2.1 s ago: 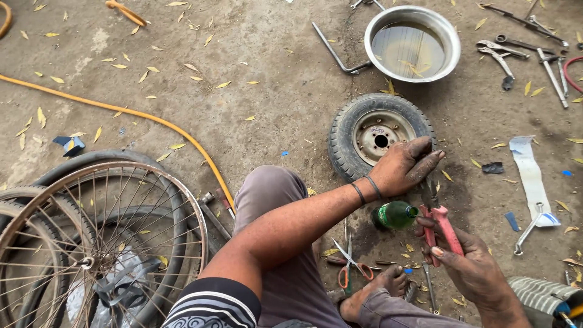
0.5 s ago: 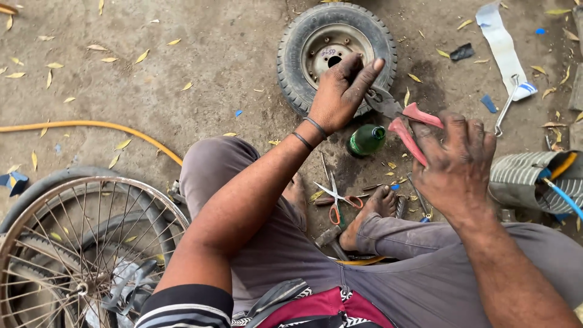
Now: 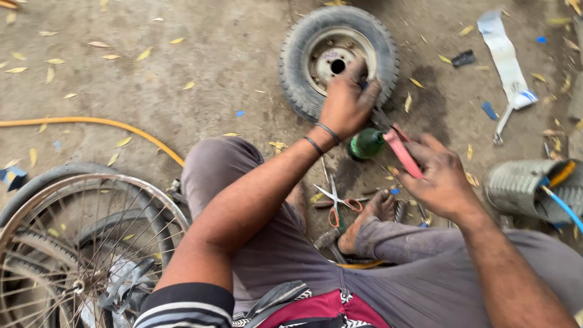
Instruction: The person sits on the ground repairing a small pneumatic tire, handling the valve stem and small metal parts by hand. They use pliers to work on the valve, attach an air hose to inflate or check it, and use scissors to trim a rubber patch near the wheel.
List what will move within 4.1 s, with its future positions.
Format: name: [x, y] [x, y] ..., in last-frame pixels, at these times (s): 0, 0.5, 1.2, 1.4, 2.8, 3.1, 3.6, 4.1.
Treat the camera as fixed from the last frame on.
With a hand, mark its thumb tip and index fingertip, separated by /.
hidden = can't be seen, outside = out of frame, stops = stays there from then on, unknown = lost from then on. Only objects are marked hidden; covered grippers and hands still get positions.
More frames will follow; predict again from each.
pink-handled pliers: [392, 138] [396, 142] [398, 116] [396, 127] [390, 137] [391, 145] [395, 126] [380, 127]
blue bottle cap with metal valve: [366, 89] [371, 89] [366, 76] [370, 71] hidden hidden hidden hidden
left hand: [377, 83]/[372, 73] [388, 74]/[373, 79] [383, 66]/[372, 65] [383, 65]/[374, 64] [377, 66]/[362, 82] [378, 68]/[366, 83] [370, 71]/[352, 89] [347, 66]/[335, 85]
right hand: [401, 174]/[401, 148] [403, 177]/[391, 150] [413, 155]/[418, 128] [403, 160]/[407, 135] [396, 177]/[394, 148] [390, 187]/[379, 157] [405, 163]/[406, 139] [382, 173]/[389, 142]

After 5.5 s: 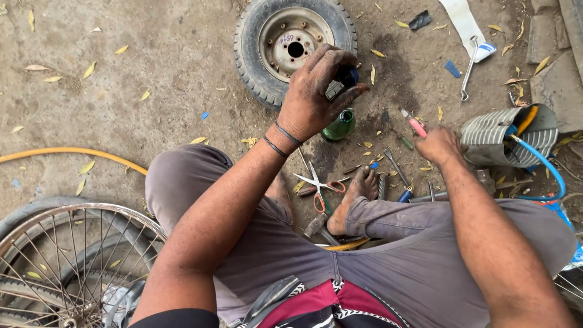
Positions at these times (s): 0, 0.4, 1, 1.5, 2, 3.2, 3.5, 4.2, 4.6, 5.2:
pink-handled pliers: [413, 123] [425, 148] stops
blue bottle cap with metal valve: [347, 77] [352, 86] [369, 101] [364, 109] [354, 112] [364, 113] [364, 115] [362, 112] [365, 108] [366, 109]
left hand: [367, 91]/[353, 60] [367, 105]/[357, 71] [371, 117]/[374, 86] [344, 117]/[345, 82] [352, 130]/[354, 103] [357, 129]/[359, 103] [355, 131]/[359, 103] [356, 129]/[364, 100] stops
right hand: [416, 141]/[426, 131] [387, 118]/[388, 97] [386, 104]/[374, 93] [361, 116]/[357, 99] [359, 122]/[354, 105] [361, 124]/[377, 105] [361, 123]/[372, 99] [360, 121]/[368, 104] [362, 113]/[376, 103] [364, 114]/[372, 100]

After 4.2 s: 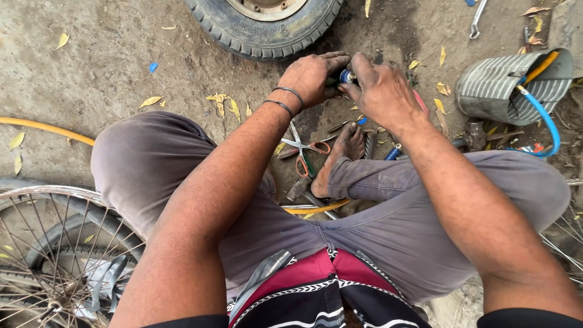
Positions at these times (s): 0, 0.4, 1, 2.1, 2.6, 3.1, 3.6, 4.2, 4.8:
dirty olive-brown rag: hidden hidden hidden hidden hidden [448, 245] [448, 245] [440, 230] [433, 186]
left hand: [339, 93]/[349, 57] [340, 95]/[350, 55] [342, 94]/[352, 54] [341, 90]/[347, 52] [333, 98]/[344, 42] [276, 80]/[273, 65] [281, 136]/[287, 107] [304, 147]/[306, 131] [325, 150]/[322, 135]
right hand: [344, 87]/[354, 67] [345, 78]/[363, 66] [348, 79]/[359, 63] [332, 75]/[352, 60] [347, 67]/[384, 24] [568, 173]/[574, 177] [436, 218]/[449, 216] [408, 195]/[423, 184] [377, 145]/[373, 148]

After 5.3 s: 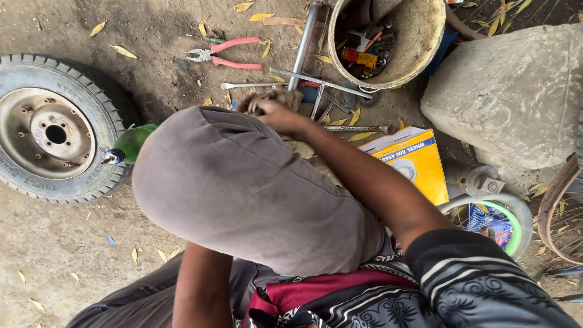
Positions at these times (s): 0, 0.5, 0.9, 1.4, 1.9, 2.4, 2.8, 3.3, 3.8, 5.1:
dirty olive-brown rag: [271, 102] [279, 119] [268, 116] [265, 116] [262, 116] [282, 117] [257, 127] [224, 141] [214, 147] [214, 147]
cream plastic bucket with red label: [386, 40] [390, 38] [391, 39] [396, 36] [399, 39] [394, 35] [405, 19] outside [361, 78] hidden
left hand: [230, 163]/[221, 156] [226, 169]/[218, 164] [220, 171]/[212, 166] [214, 174]/[206, 169] [209, 174]/[201, 170] [206, 177]/[199, 172] [205, 172]/[198, 167] [201, 173]/[196, 169] [117, 195]/[100, 183] [58, 170]/[87, 174]
right hand: [239, 121]/[239, 115] [393, 45]/[393, 36] [390, 45]/[387, 37] [394, 37]/[393, 26] [384, 40]/[388, 33] [391, 28]/[386, 24] [375, 25]/[383, 23] [383, 27]/[397, 11] outside [54, 155]/[84, 150]

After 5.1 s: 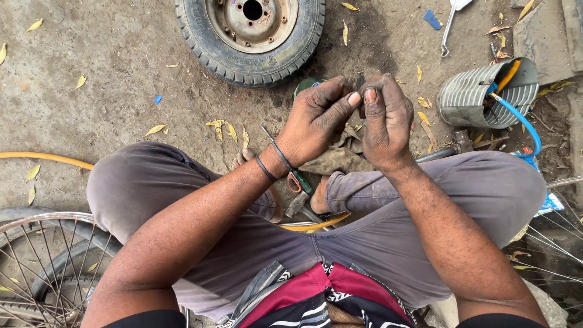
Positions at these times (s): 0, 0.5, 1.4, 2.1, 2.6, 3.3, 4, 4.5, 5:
small metal valve part: [362, 94] [371, 85] [347, 82] [344, 93] [345, 95] [335, 97] [347, 108] [333, 102] [339, 97]
left hand: [355, 98]/[348, 113] [367, 88]/[367, 101] [343, 82]/[342, 97] [334, 97]/[340, 105] [332, 107]/[334, 107] [332, 104]/[321, 96] [306, 85]/[312, 103] [321, 106]/[328, 105] [326, 109]/[332, 91]
right hand: [370, 94]/[363, 101] [382, 68]/[374, 100] [357, 85]/[349, 78] [365, 91]/[350, 87] [369, 91]/[366, 89] [338, 95]/[346, 121] [366, 87]/[352, 101] [340, 114]/[342, 101] [349, 103]/[349, 93]

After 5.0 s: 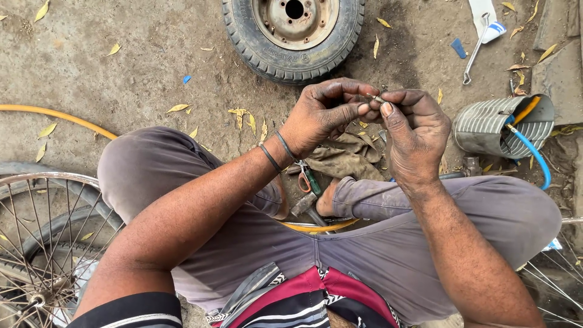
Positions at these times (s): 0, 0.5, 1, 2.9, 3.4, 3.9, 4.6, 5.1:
yellow air hose: [59, 115] [59, 115] [178, 204] hidden [91, 100] [251, 114] [278, 168] [273, 154]
left hand: [363, 109]/[369, 94] [373, 89]/[378, 85] [154, 93]/[158, 91] outside [12, 129]/[12, 130] [173, 84]/[170, 78] outside outside
right hand: [386, 106]/[387, 97] [380, 105]/[389, 101] [425, 104]/[423, 110] [388, 104]/[390, 100] outside outside outside outside

